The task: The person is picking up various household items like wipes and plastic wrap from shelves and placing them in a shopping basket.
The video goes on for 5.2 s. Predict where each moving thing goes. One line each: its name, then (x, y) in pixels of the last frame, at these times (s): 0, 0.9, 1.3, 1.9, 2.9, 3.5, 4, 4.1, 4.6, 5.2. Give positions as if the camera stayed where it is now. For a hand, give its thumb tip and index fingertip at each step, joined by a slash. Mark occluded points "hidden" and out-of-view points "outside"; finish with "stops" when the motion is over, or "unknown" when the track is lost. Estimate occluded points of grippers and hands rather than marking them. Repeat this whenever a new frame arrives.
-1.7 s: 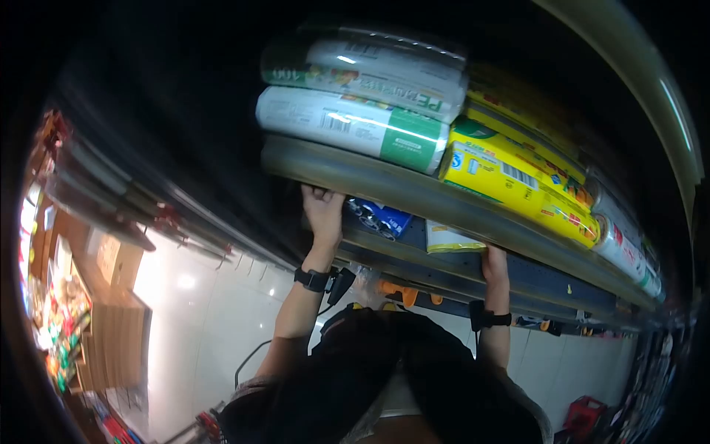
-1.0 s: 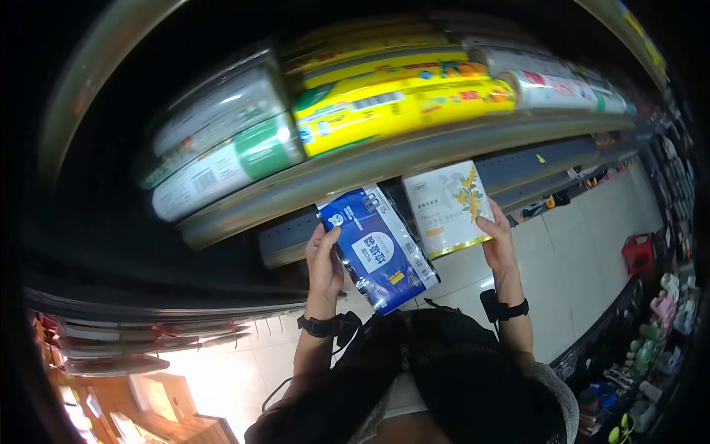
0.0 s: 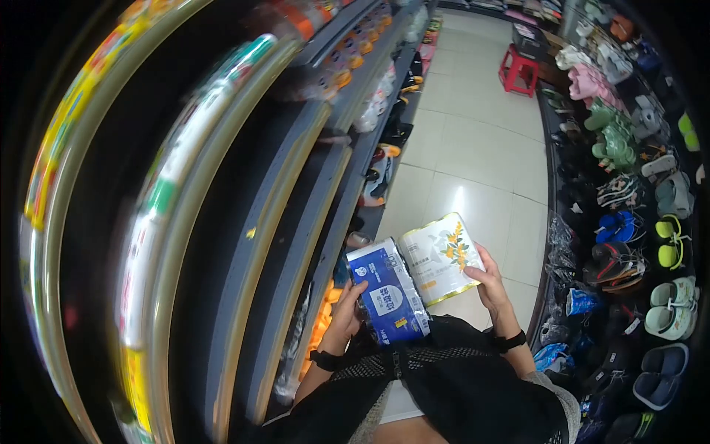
blue pack of garbage bags: (387, 293) (457, 86) (483, 49) (495, 28) (516, 10) (532, 12) (538, 20) (539, 21) (545, 31) (547, 35)
white and yellow floral pack: (442, 259) (492, 128) (504, 81) (515, 55) (529, 34) (545, 41) (542, 49) stops
left hand: (363, 280)/(367, 270) (452, 78)/(451, 79) (477, 42)/(475, 44) (490, 23)/(491, 26) (513, 6)/(514, 9) (532, 11)/(533, 12) (539, 19)/(543, 22) (541, 21)/(544, 23) (543, 27)/(546, 30) (542, 31)/(544, 33)
right hand: (468, 267)/(468, 241) (505, 92)/(511, 93) (520, 48)/(523, 51) (521, 27)/(524, 31) (533, 16)/(537, 18) (545, 21)/(550, 27) (542, 32)/(544, 35) (544, 35)/(546, 39) (546, 43)/(548, 46) (545, 45)/(544, 47)

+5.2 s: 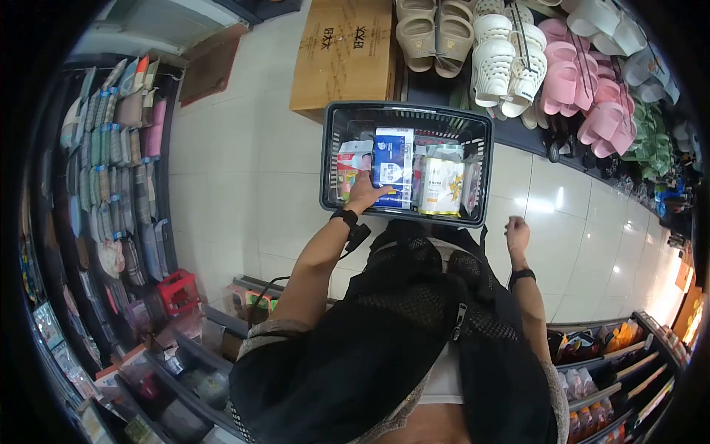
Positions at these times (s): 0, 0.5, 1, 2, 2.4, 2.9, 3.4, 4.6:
blue pack of garbage bags: (393, 168) (394, 171) (392, 170) (397, 169) (375, 170) (381, 170) (380, 168) (601, 231)
white and yellow floral pack: (442, 185) (442, 185) (441, 188) (443, 191) (441, 188) (444, 190) (433, 184) (606, 263)
left hand: (389, 188)/(367, 171) (392, 189)/(373, 174) (391, 190)/(370, 176) (392, 174)/(391, 173) (375, 181)/(370, 174) (382, 181)/(375, 173) (379, 179)/(370, 172) (596, 239)/(594, 226)
right hand: (510, 221)/(509, 222) (461, 203)/(461, 202) (448, 209)/(456, 198) (441, 210)/(451, 196) (438, 198)/(451, 187) (437, 195)/(461, 177) (433, 192)/(453, 180) (622, 296)/(621, 287)

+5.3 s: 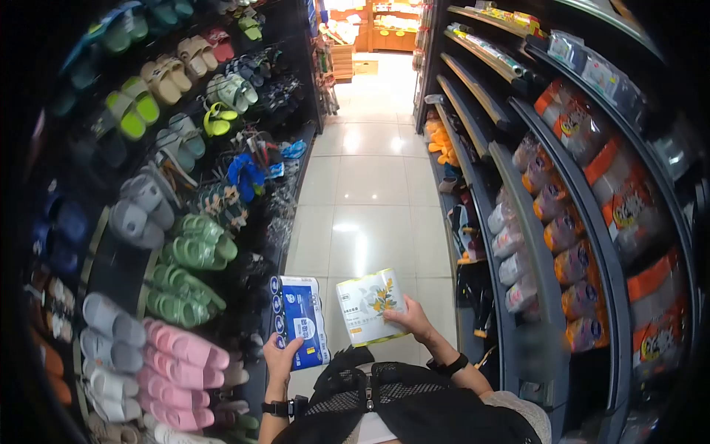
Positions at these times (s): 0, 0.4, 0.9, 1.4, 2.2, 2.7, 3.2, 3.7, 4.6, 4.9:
blue pack of garbage bags: (300, 322) (359, 182) (374, 111) (394, 74) (445, 55) (458, 61) (461, 63) stops
white and yellow floral pack: (373, 307) (420, 195) (415, 114) (427, 80) (456, 64) (464, 68) (470, 77) (469, 75) stops
left hand: (299, 337)/(294, 329) (358, 171)/(354, 170) (379, 99)/(376, 99) (395, 62)/(394, 63) (441, 44)/(442, 46) (459, 46)/(461, 48) (455, 51)/(459, 51) stops
right hand: (385, 311)/(386, 298) (426, 176)/(429, 177) (423, 96)/(425, 100) (430, 65)/(432, 67) (454, 51)/(458, 53) (462, 54)/(465, 58) (469, 63)/(472, 66) (467, 61)/(473, 64) (466, 58)/(467, 63) (467, 57)/(467, 62)

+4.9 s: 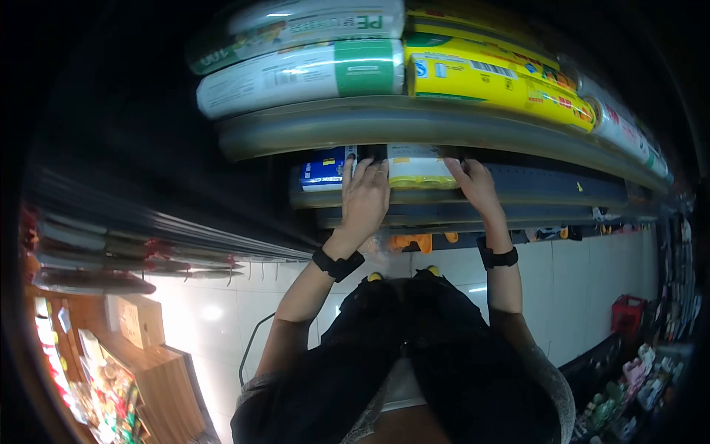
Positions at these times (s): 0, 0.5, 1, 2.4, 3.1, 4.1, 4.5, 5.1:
white and yellow floral pack: (422, 166) (424, 141) stops
left hand: (385, 178)/(385, 160) (412, 170)/(416, 150) (548, 246)/(550, 235) (654, 259)/(652, 256) (653, 241)/(652, 240) (675, 282)/(674, 280) (675, 303)/(675, 305) (670, 309)/(670, 308)
right hand: (449, 158)/(461, 171) (503, 166)/(503, 157) (587, 282)/(586, 280) (618, 326)/(616, 328) (651, 307)/(650, 307) (674, 307)/(673, 306) (671, 308)/(668, 310) (671, 310)/(668, 311)

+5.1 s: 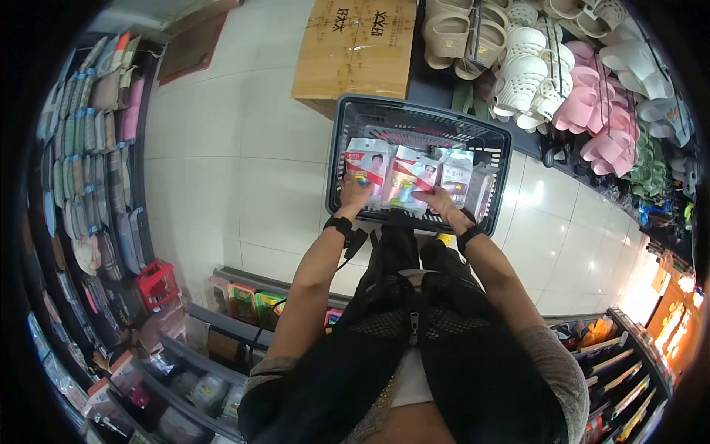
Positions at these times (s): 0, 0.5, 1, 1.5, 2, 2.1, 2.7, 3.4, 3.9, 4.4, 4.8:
pink pouch with colorful rolls: (365, 170) (367, 170) (373, 164) (420, 150) (563, 151) (614, 188) (657, 258) (668, 286) (671, 307) (660, 350) (650, 372)
pink pouch with colorful rolls: (409, 181) (442, 178) (546, 236) (591, 289) (606, 309) (613, 301) (644, 305) (655, 322) (658, 338) (652, 357) (649, 367)
left hand: (373, 181)/(349, 173) (388, 186)/(363, 172) (404, 174)/(392, 174) (451, 179)/(454, 168) (588, 190)/(580, 176) (628, 224)/(628, 210) (671, 264)/(673, 265) (674, 296)/(676, 294) (676, 314)/(677, 312) (665, 352)/(666, 352) (657, 373)/(656, 372)
right hand: (412, 192)/(418, 191) (450, 190)/(452, 180) (563, 257)/(563, 244) (600, 310)/(603, 298) (612, 328)/(614, 322) (620, 321)/(621, 317) (651, 314)/(651, 315) (658, 331)/(656, 333) (662, 344)/(660, 345) (656, 362)/(654, 364) (653, 371)/(651, 373)

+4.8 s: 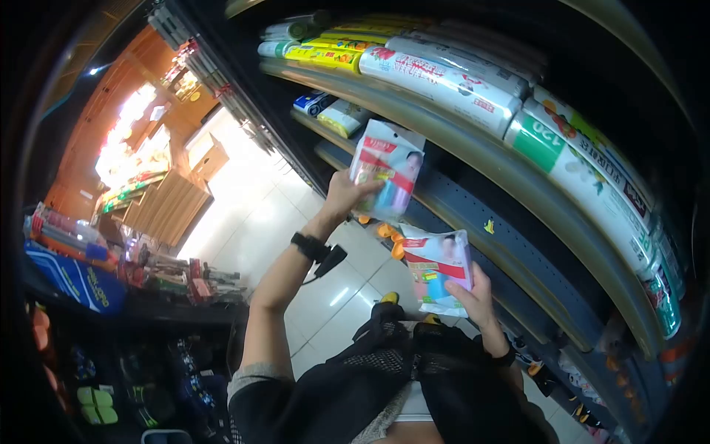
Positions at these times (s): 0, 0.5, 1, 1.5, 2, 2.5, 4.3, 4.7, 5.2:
pink pouch with colorful rolls: (387, 169) (407, 144) (404, 144) (400, 141) (400, 141) (400, 141) (400, 141) hidden hidden
pink pouch with colorful rolls: (439, 271) (436, 214) (409, 205) (444, 179) (460, 176) (461, 172) hidden hidden hidden
left hand: (377, 187)/(372, 180) (393, 125)/(389, 112) (395, 146)/(395, 129) (425, 168)/(437, 164) (451, 165)/(455, 161) (438, 171)/(443, 153) (514, 354)/(510, 356) (572, 382)/(572, 378) outside
right hand: (445, 280)/(449, 261) (440, 226)/(450, 214) (412, 213)/(424, 202) (459, 187)/(466, 181) (472, 177)/(479, 173) (472, 178)/(490, 179) outside outside outside

